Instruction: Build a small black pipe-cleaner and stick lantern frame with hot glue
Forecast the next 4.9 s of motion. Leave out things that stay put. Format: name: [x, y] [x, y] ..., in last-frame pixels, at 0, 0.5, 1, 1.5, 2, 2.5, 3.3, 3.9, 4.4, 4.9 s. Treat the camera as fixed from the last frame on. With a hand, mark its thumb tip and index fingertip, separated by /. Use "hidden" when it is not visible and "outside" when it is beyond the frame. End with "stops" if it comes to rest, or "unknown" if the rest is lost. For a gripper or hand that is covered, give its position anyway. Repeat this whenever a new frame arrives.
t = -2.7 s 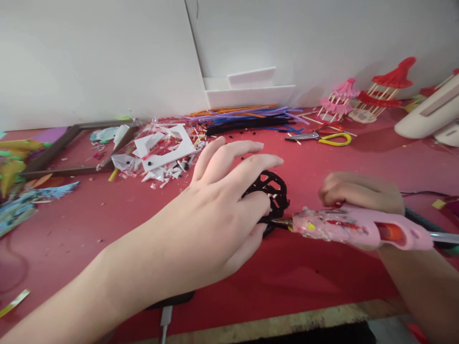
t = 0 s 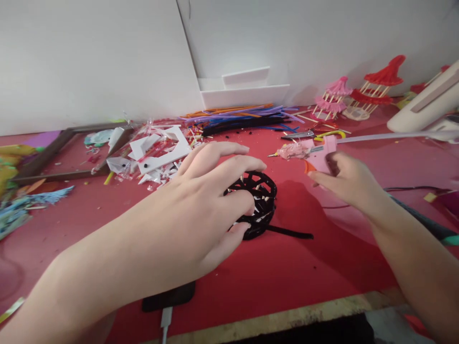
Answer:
black pipe-cleaner and stick lantern frame: [256, 203] [260, 201] [260, 202] [264, 203] [266, 204] [265, 203] [268, 202] [265, 204] [267, 202] [273, 200]
pink hot glue gun: [312, 152] [298, 170] [295, 167] stops
short black pipe-cleaner piece: [293, 233] [293, 233] [298, 223] [295, 216] [293, 208] [293, 215] [292, 207] [291, 208] [289, 213] [286, 217]
left hand: [243, 212]/[239, 221] [250, 215]/[249, 219] [253, 217]/[250, 224] [253, 219]/[253, 224] [246, 210]/[256, 224] [253, 220]/[262, 203] [256, 221]/[257, 223] [244, 211]/[258, 220] [269, 226]/[271, 205] [271, 222]/[268, 222]
right hand: [309, 173]/[324, 172] [307, 179]/[307, 179] [303, 241]/[299, 223] [304, 215]/[305, 218] [299, 205]/[301, 204] [303, 211]/[307, 213] [300, 201]/[303, 203] [299, 204]/[297, 200] [296, 214]/[298, 209] [293, 219]/[294, 214]

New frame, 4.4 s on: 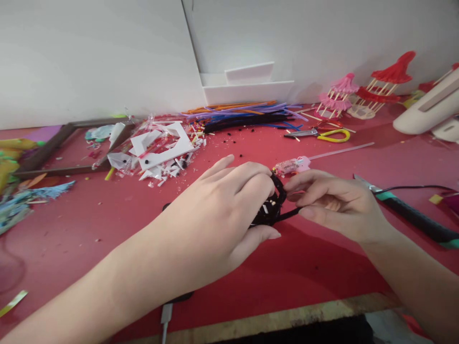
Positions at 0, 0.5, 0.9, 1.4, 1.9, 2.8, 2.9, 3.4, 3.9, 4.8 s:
black pipe-cleaner and stick lantern frame: [268, 202] [275, 199] [278, 202] [277, 200] [276, 197] [273, 191] [274, 191] [268, 185] [272, 185] [270, 188]
left hand: [270, 226]/[273, 205] [272, 222]/[269, 222] [269, 220]/[271, 225] [267, 219]/[267, 224] [268, 218]/[267, 221] [270, 208]/[266, 213] [268, 206]/[265, 213] [266, 200]/[264, 207] [273, 205]/[269, 209] [270, 203]/[266, 209]
right hand: [298, 214]/[301, 210] [295, 219]/[297, 214] [294, 214]/[296, 215] [292, 215]/[286, 203] [290, 211]/[284, 209] [290, 209]/[287, 203] [292, 209]/[293, 203] [277, 209]/[274, 217] [281, 203]/[292, 235] [287, 206]/[295, 217]

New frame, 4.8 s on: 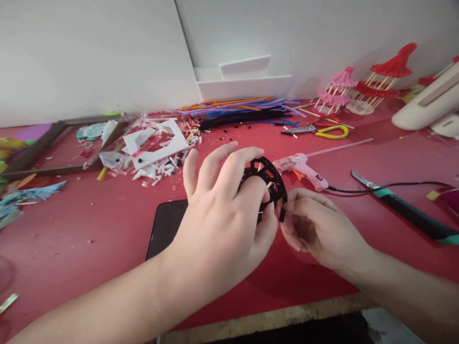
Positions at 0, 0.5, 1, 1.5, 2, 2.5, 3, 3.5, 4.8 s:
black pipe-cleaner and stick lantern frame: [265, 187] [264, 188] [262, 188] [264, 185] [263, 183] [264, 183] [253, 192] [249, 199] [250, 194]
short black pipe-cleaner piece: [283, 213] [277, 212] [299, 208] [292, 213] [301, 206] [294, 205] stops
left hand: [265, 202]/[261, 208] [262, 200]/[260, 208] [258, 201]/[260, 205] [267, 203]/[270, 197] [266, 205]/[270, 201] [265, 205]/[271, 204] [251, 187]/[255, 190] [251, 183]/[272, 172] [222, 168]/[232, 183]
right hand: [282, 205]/[291, 217] [280, 213]/[274, 214] [286, 208]/[290, 209] [286, 210]/[288, 212] [289, 209]/[291, 207] [284, 205]/[280, 196] [283, 203]/[275, 194] [285, 201]/[276, 194] [286, 203]/[279, 197]

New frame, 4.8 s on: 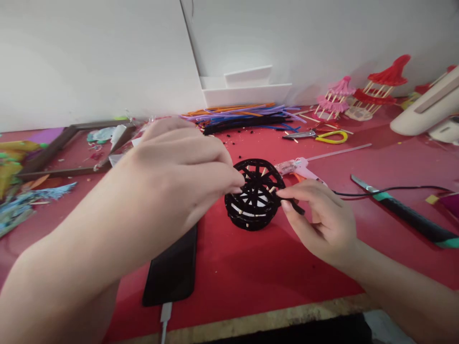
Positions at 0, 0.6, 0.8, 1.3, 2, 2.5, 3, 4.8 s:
black pipe-cleaner and stick lantern frame: [253, 195] [252, 195] [252, 195] [252, 195] [264, 191] [263, 189] [260, 190] [247, 199]
yellow-handled scissors: [319, 137] [319, 137] [319, 137] [319, 137] [319, 137] [319, 137] [319, 137] [369, 267]
short black pipe-cleaner piece: [296, 207] [297, 207] [297, 207] [296, 208] [294, 209] [284, 215] [276, 217] [253, 230]
left hand: [229, 170]/[237, 184] [202, 131]/[215, 139] [193, 119]/[188, 145] [203, 130]/[193, 143] [276, 206]/[274, 199] [265, 203]/[267, 204] [266, 204]/[263, 208] [247, 214]/[252, 215]
right hand: [287, 204]/[281, 198] [287, 203]/[280, 198] [287, 204]/[279, 197] [287, 204]/[280, 198] [286, 206]/[277, 199] [286, 210]/[272, 201] [313, 197]/[311, 183] [369, 292]/[364, 301]

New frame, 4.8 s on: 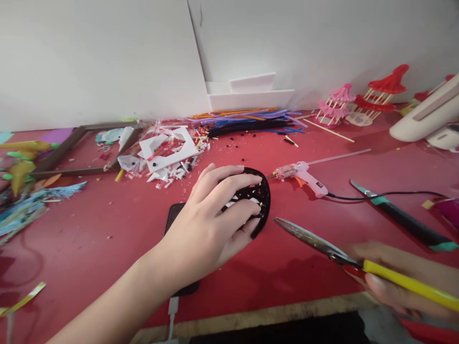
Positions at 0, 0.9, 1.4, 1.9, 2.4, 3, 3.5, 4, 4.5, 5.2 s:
black pipe-cleaner and stick lantern frame: [251, 201] [249, 202] [250, 197] [250, 191] [249, 189] [244, 189] [244, 189] [249, 189] stops
yellow-handled scissors: [362, 265] [348, 260] [342, 258] [352, 197] [307, 145] stops
short black pipe-cleaner piece: [257, 230] [253, 236] [254, 227] [263, 241] [263, 241] [263, 241] hidden hidden hidden hidden
left hand: [251, 215]/[256, 216] [242, 220]/[253, 222] [246, 211]/[254, 213] [253, 198]/[258, 199] [262, 193]/[260, 192] [185, 149]/[188, 167] [198, 162]/[190, 173] [252, 205]/[255, 199] [247, 196]/[249, 197] [246, 194]/[247, 203]

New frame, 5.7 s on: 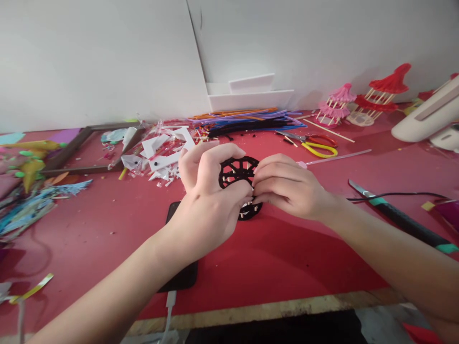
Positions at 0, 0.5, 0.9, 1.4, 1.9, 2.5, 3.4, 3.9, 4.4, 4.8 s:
black pipe-cleaner and stick lantern frame: [241, 185] [239, 186] [238, 186] [238, 188] [240, 184] [244, 162] [258, 143] [302, 113] [328, 119] [331, 115]
pink hot glue gun: [303, 166] [303, 166] [303, 166] [300, 170] [299, 172] [324, 166] [323, 158] [323, 149] stops
left hand: [237, 191]/[242, 200] [236, 188]/[239, 193] [233, 190]/[238, 192] [249, 208]/[223, 152] [252, 215]/[220, 160] [246, 180]/[220, 147] [261, 157]/[236, 129] [236, 150]/[230, 143] [226, 147]/[227, 148] [231, 151]/[232, 149]
right hand: [256, 200]/[255, 200] [252, 201]/[248, 200] [249, 197]/[247, 202] [256, 206]/[253, 176] [306, 183]/[309, 183] [337, 170]/[338, 174] [276, 159]/[277, 134] [307, 121]/[316, 110] [327, 126]/[335, 119] [279, 116]/[275, 113]

